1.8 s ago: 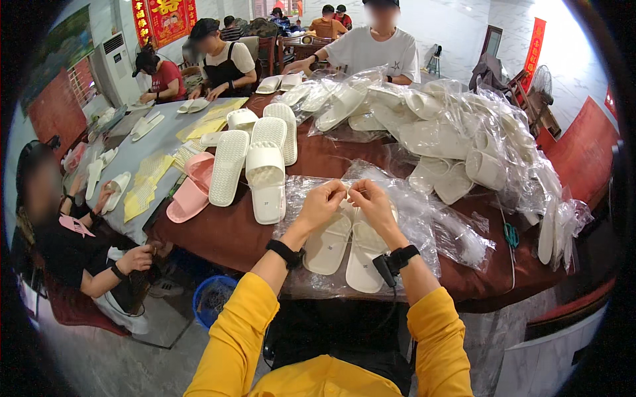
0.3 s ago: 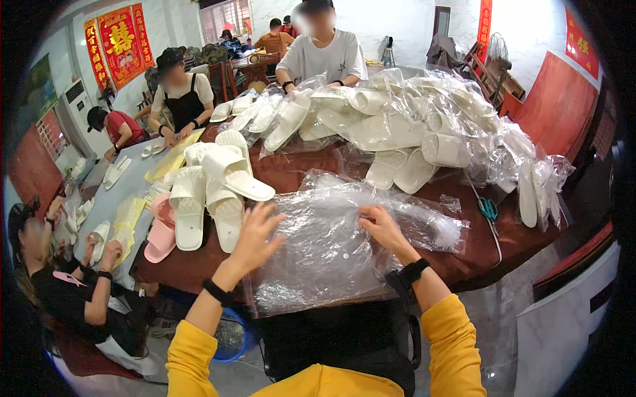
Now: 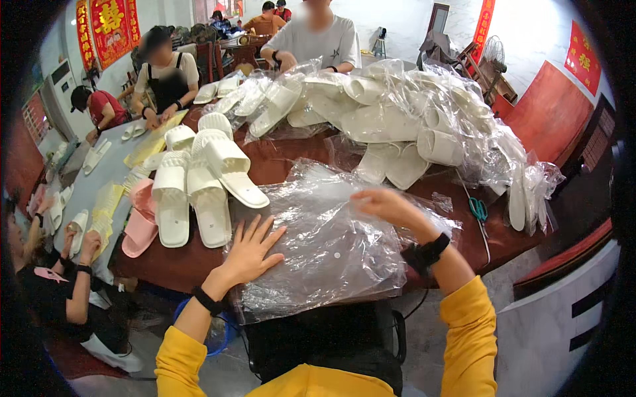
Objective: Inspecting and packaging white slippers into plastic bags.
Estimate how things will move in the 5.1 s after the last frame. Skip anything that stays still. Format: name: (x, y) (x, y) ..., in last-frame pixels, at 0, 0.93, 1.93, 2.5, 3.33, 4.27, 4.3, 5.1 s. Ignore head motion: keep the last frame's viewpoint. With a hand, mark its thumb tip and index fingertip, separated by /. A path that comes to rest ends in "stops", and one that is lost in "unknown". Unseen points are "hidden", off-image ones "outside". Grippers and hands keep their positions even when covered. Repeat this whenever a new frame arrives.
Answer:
left hand: (282, 258)/(283, 229) (286, 266)/(286, 235) (276, 300)/(291, 281) (374, 385)/(376, 378) (311, 359)/(305, 354) (311, 340)/(306, 335) (311, 341)/(309, 335) (356, 355)/(358, 348)
right hand: (359, 207)/(354, 199) (330, 156)/(330, 152) (442, 380)/(437, 380) (427, 375)/(414, 380) outside/(371, 383) (419, 357)/(415, 346) (417, 361)/(412, 351) (407, 365)/(407, 369)

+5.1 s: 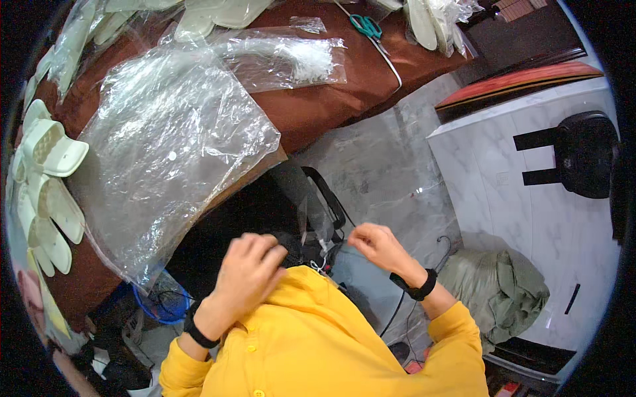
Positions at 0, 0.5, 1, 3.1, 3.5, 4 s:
left hand: (280, 260)/(275, 252) (277, 313)/(270, 308) (284, 287)/(283, 272) (296, 251)/(298, 247) (300, 256)/(303, 253) (301, 260)/(301, 256)
right hand: (350, 240)/(353, 242) (325, 242)/(331, 257) (344, 252)/(351, 249) (311, 253)/(315, 246) (330, 277)/(324, 272) (350, 236)/(343, 231)

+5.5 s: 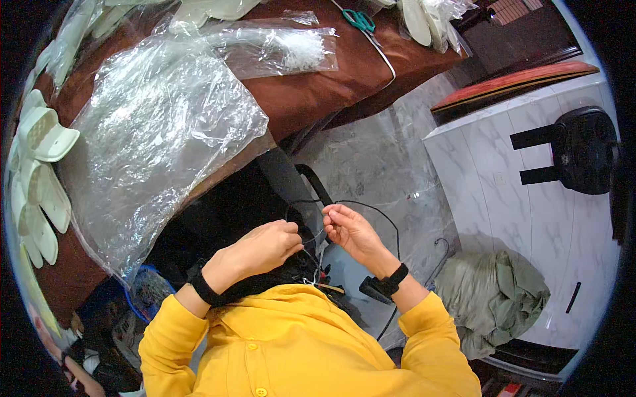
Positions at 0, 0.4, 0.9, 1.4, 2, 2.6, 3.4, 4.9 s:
left hand: (302, 251)/(293, 249) (300, 246)/(294, 244) (287, 253)/(292, 249) (288, 252)/(295, 249) (288, 252)/(300, 246) (289, 248)/(303, 242) (300, 252)/(298, 246) (287, 255)/(289, 250)
right hand: (334, 210)/(326, 210) (315, 239)/(310, 224) (326, 241)/(325, 237) (321, 242)/(320, 239) (319, 243)/(317, 240) (311, 249)/(312, 244) (313, 255)/(320, 252) (307, 254)/(304, 250)

